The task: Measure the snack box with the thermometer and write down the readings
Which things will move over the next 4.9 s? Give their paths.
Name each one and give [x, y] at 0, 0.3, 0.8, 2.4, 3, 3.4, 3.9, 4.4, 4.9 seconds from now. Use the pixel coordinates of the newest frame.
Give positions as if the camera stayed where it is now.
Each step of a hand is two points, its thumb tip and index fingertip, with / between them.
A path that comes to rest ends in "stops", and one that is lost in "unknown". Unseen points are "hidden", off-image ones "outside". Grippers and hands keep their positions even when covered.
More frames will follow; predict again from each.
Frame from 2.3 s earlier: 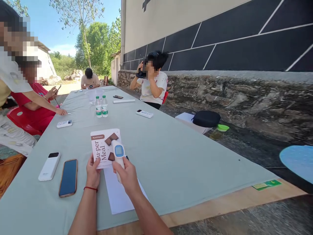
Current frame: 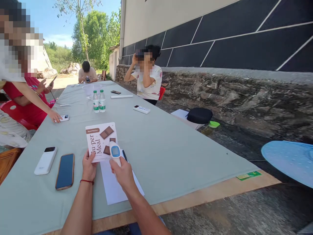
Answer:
white and blue infrared thermometer: [115, 154] [115, 154] [115, 154] [120, 166] [151, 153] [153, 159] stops
black pen: [125, 157] [125, 157] [125, 157] [125, 157] [125, 157] [125, 157] [123, 167] [124, 167] [122, 184]
right hand: [111, 160]/[112, 164] [111, 160]/[112, 164] [111, 161]/[112, 164] [110, 178]/[105, 170] [154, 160]/[153, 152] [140, 164]/[142, 166] [135, 176]/[135, 181] [135, 175]/[137, 179] [124, 181]/[123, 181]

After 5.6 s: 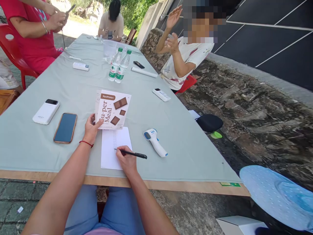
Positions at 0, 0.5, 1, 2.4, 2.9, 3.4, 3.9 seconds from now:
white Su-per Meal snack box: [113, 110] [113, 110] [113, 110] [112, 110] [105, 106] [104, 107] [106, 108]
white and blue infrared thermometer: [155, 142] [155, 142] [155, 142] [155, 142] [155, 142] [149, 134] [162, 124]
black pen: [131, 153] [131, 153] [134, 154] [135, 154] [128, 138] [130, 139] [130, 139]
left hand: [104, 119]/[97, 113] [104, 118]/[97, 113] [104, 118]/[96, 113] [104, 118]/[96, 113] [98, 115]/[94, 112] stops
right hand: [118, 150]/[117, 151] [118, 150]/[117, 150] [120, 150]/[118, 151] [121, 150]/[120, 151] [122, 145]/[125, 150] [149, 142]/[152, 139] [143, 131]/[140, 130]

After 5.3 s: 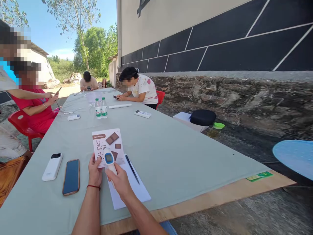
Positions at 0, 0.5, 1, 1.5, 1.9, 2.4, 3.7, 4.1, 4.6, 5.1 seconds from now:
white and blue infrared thermometer: [110, 162] [111, 162] [116, 166] [116, 166] [116, 167] [115, 166] [119, 164] [125, 164] [131, 165] [153, 157]
right hand: [105, 169]/[105, 168] [106, 170]/[108, 169] [111, 171]/[114, 175] [110, 171]/[114, 176] [111, 172]/[114, 177] [111, 172]/[114, 178] [113, 172]/[115, 175] [117, 172]/[116, 172] [124, 171]/[121, 170] [151, 163]/[150, 162]

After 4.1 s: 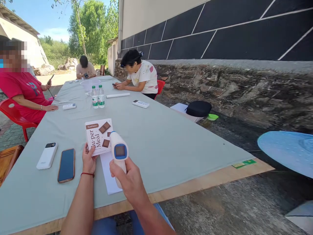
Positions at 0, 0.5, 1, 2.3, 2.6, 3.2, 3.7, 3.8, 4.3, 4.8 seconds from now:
white and blue infrared thermometer: [119, 154] [125, 155] [147, 146] [149, 158] stops
black pen: [126, 158] [126, 158] [126, 158] [142, 164] [136, 168] [136, 171] stops
left hand: [94, 145]/[90, 142] [94, 145]/[90, 141] [94, 145]/[90, 141] [99, 146]/[93, 143] stops
right hand: [110, 162]/[109, 161] [117, 161]/[115, 159] [144, 152]/[143, 151] [132, 160]/[133, 160] [124, 171]/[124, 171] [124, 174]/[123, 174] stops

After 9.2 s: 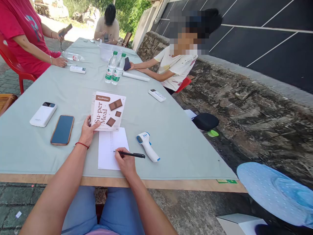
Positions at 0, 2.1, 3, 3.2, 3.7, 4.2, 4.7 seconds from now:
white and blue infrared thermometer: [147, 146] hidden [121, 134] [120, 134] [118, 134] [119, 135] [122, 137]
black pen: [130, 153] [123, 147] hidden hidden hidden hidden hidden
left hand: [102, 121]/[94, 115] [101, 125]/[92, 119] [103, 122]/[100, 117] stops

